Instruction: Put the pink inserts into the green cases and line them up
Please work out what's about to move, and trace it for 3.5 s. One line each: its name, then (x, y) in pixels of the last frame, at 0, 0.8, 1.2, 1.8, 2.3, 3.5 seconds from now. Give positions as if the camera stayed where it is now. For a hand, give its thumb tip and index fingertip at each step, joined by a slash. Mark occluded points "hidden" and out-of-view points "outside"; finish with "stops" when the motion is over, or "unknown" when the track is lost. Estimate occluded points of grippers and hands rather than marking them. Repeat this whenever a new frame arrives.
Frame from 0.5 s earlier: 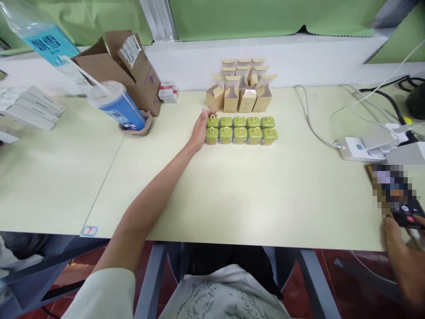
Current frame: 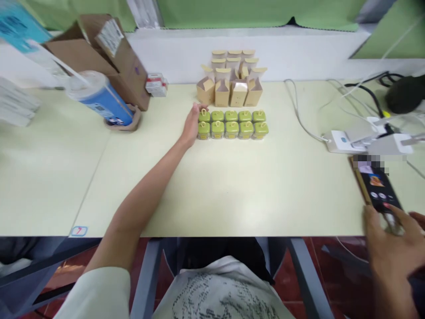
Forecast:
left hand: (193, 100)/(207, 108) (203, 104)/(211, 111) (205, 102)/(209, 100) (217, 137)/(217, 101) (207, 140)/(201, 97) (207, 138)/(205, 114)

